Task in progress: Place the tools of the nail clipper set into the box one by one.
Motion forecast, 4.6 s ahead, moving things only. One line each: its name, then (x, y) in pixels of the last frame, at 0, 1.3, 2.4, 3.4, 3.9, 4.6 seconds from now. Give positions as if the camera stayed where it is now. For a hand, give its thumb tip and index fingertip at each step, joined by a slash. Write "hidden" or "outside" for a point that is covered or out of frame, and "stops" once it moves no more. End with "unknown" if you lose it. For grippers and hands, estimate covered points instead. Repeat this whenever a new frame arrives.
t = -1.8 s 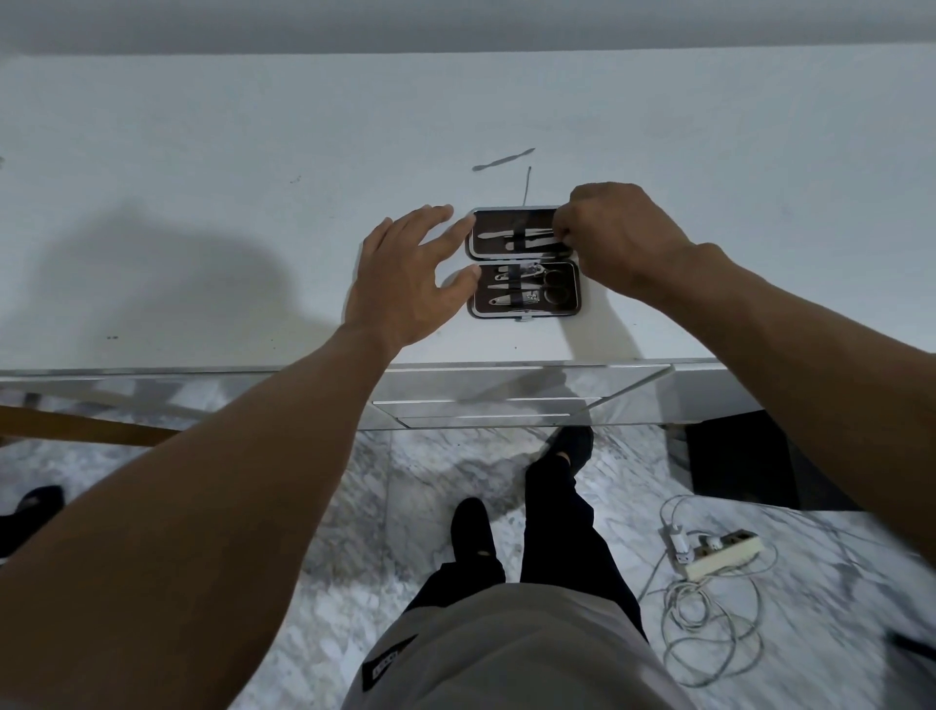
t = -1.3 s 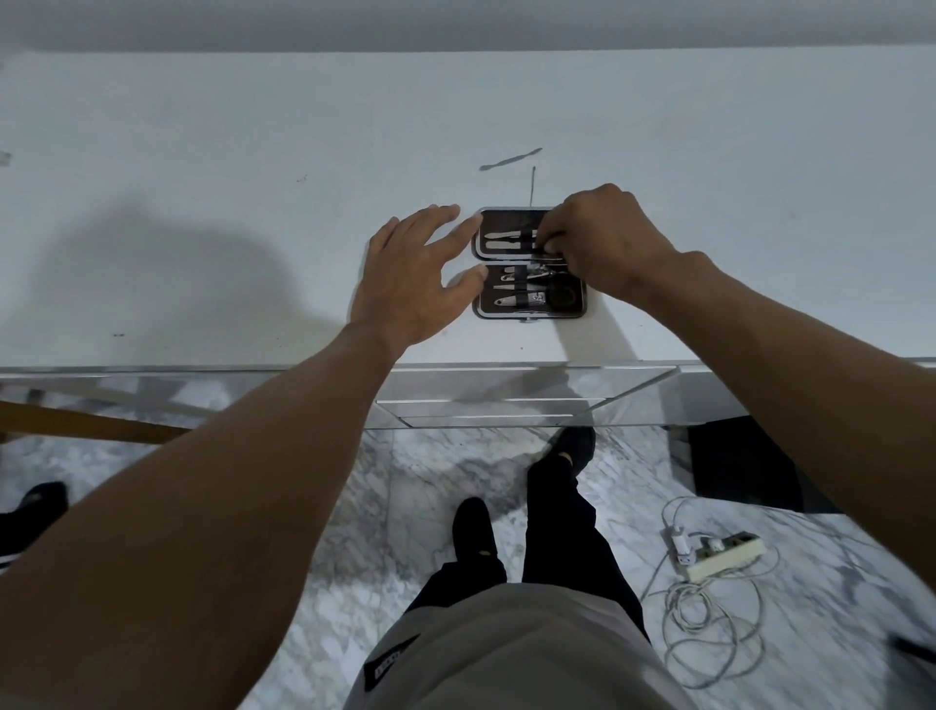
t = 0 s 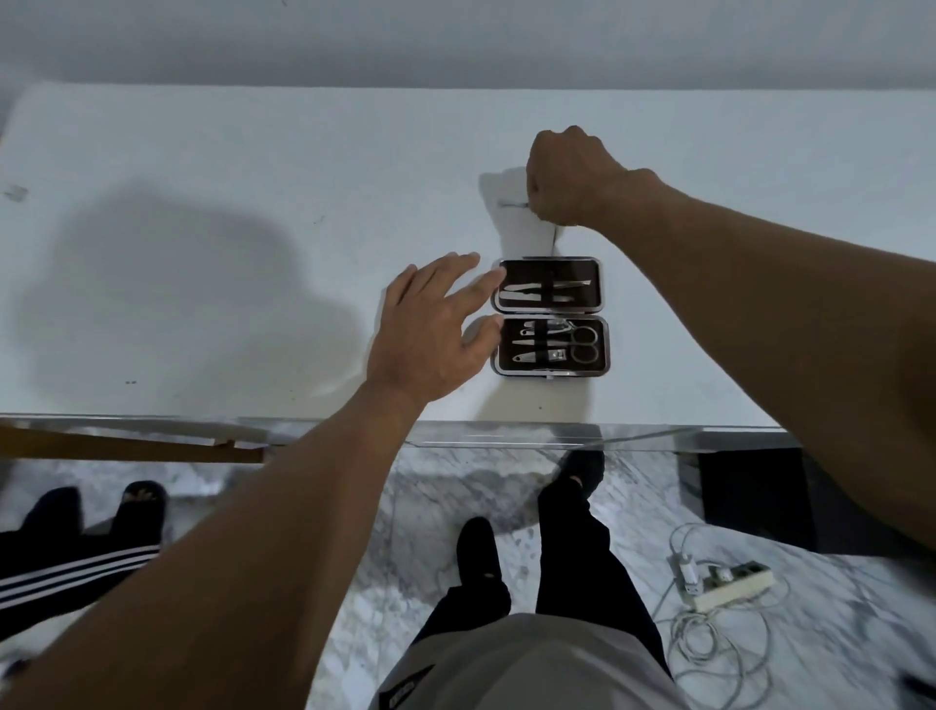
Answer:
flat metal cuticle pusher: (526, 205) (587, 277) (551, 271) (539, 269) stops
thin metal ear pick: (556, 239) (556, 239) (556, 239) (553, 249) (549, 249) (581, 236)
right hand: (548, 198)/(542, 193) (616, 266)/(597, 266) (602, 265)/(575, 268) (553, 233)/(579, 220) (537, 229)/(560, 221) (595, 233)/(598, 226)

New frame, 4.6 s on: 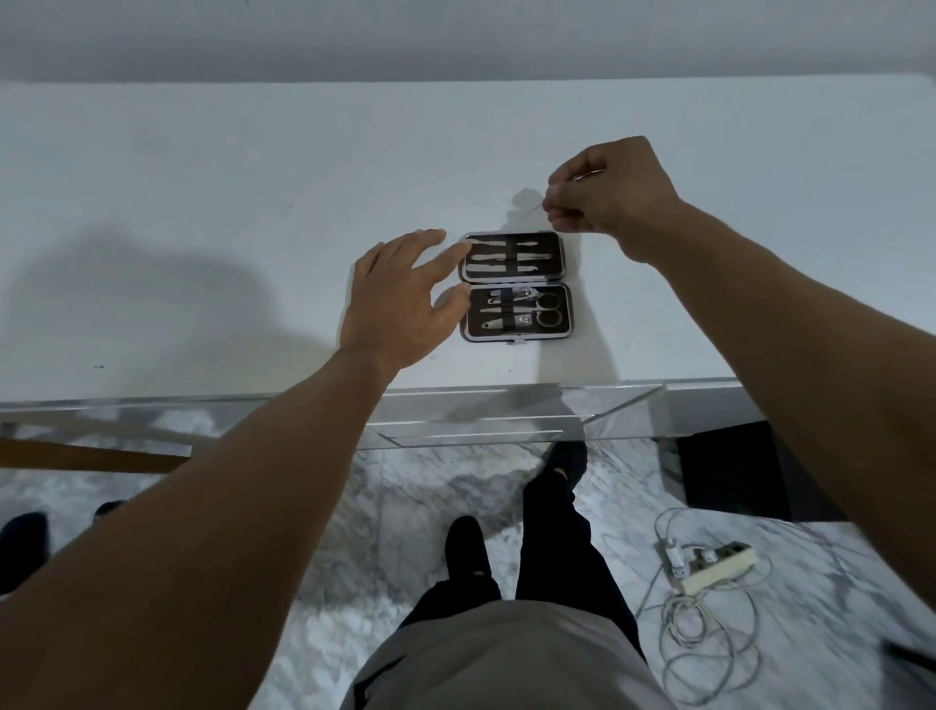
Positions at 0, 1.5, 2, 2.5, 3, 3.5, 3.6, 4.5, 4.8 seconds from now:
thin metal ear pick: (538, 205) (527, 251) (510, 249) (504, 248) (507, 252) hidden hidden hidden hidden
right hand: (551, 202)/(554, 195) (571, 236)/(549, 243) (555, 234)/(532, 236) (546, 231)/(526, 232) (571, 237)/(554, 230) (582, 306)/(577, 267) (573, 305)/(567, 269) (574, 284)/(557, 269) (567, 273)/(557, 286)

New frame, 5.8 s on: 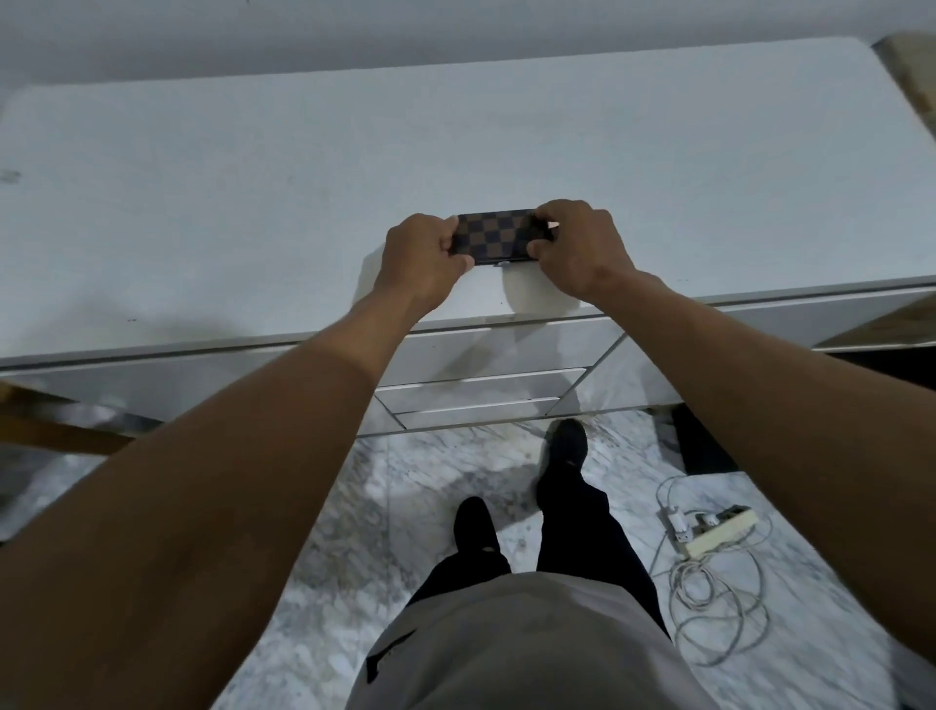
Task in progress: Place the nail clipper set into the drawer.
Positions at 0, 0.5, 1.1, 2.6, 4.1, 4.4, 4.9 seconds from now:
checkered manicure case: (500, 237) (500, 239) (500, 239) (500, 239) (519, 396) (510, 400) (498, 399)
white drawer: (490, 351) (490, 353) (493, 367) (497, 452) stops
left hand: (466, 254)/(452, 231) (462, 368)/(460, 333) (471, 403)/(449, 332) (464, 442)/(428, 386) (449, 323)/(420, 276) (451, 324)/(420, 277) (442, 317)/(419, 278)
right hand: (535, 240)/(536, 223) (535, 352)/(529, 323) (521, 373)/(527, 327) (535, 439)/(552, 408) (527, 435)/(532, 370) (521, 428)/(525, 373) (512, 419)/(510, 376)

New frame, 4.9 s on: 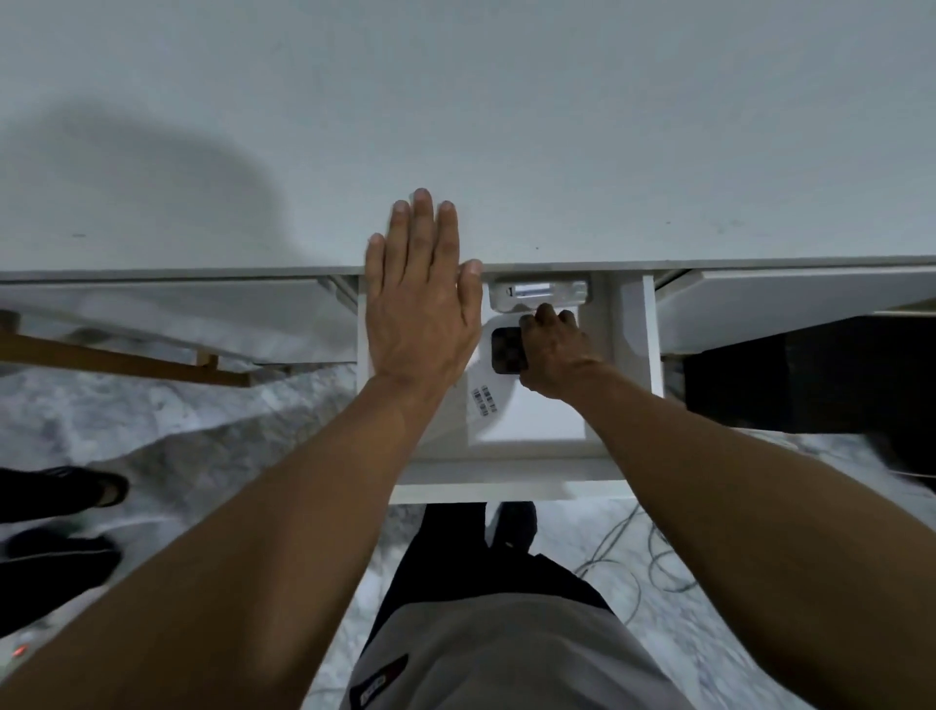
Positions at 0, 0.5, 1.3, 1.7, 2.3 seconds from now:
checkered manicure case: (513, 350) (512, 354) (536, 391) stops
white drawer: (509, 417) (509, 417) (509, 417) (514, 433) (510, 328)
left hand: (463, 260)/(437, 205) (463, 263)/(437, 208) (483, 529)/(460, 463) (469, 570)/(448, 498) (472, 412)/(447, 334)
right hand: (528, 374)/(529, 325) (523, 371)/(530, 318) (564, 514)/(573, 465) (557, 571)/(584, 492) (552, 422)/(575, 329)

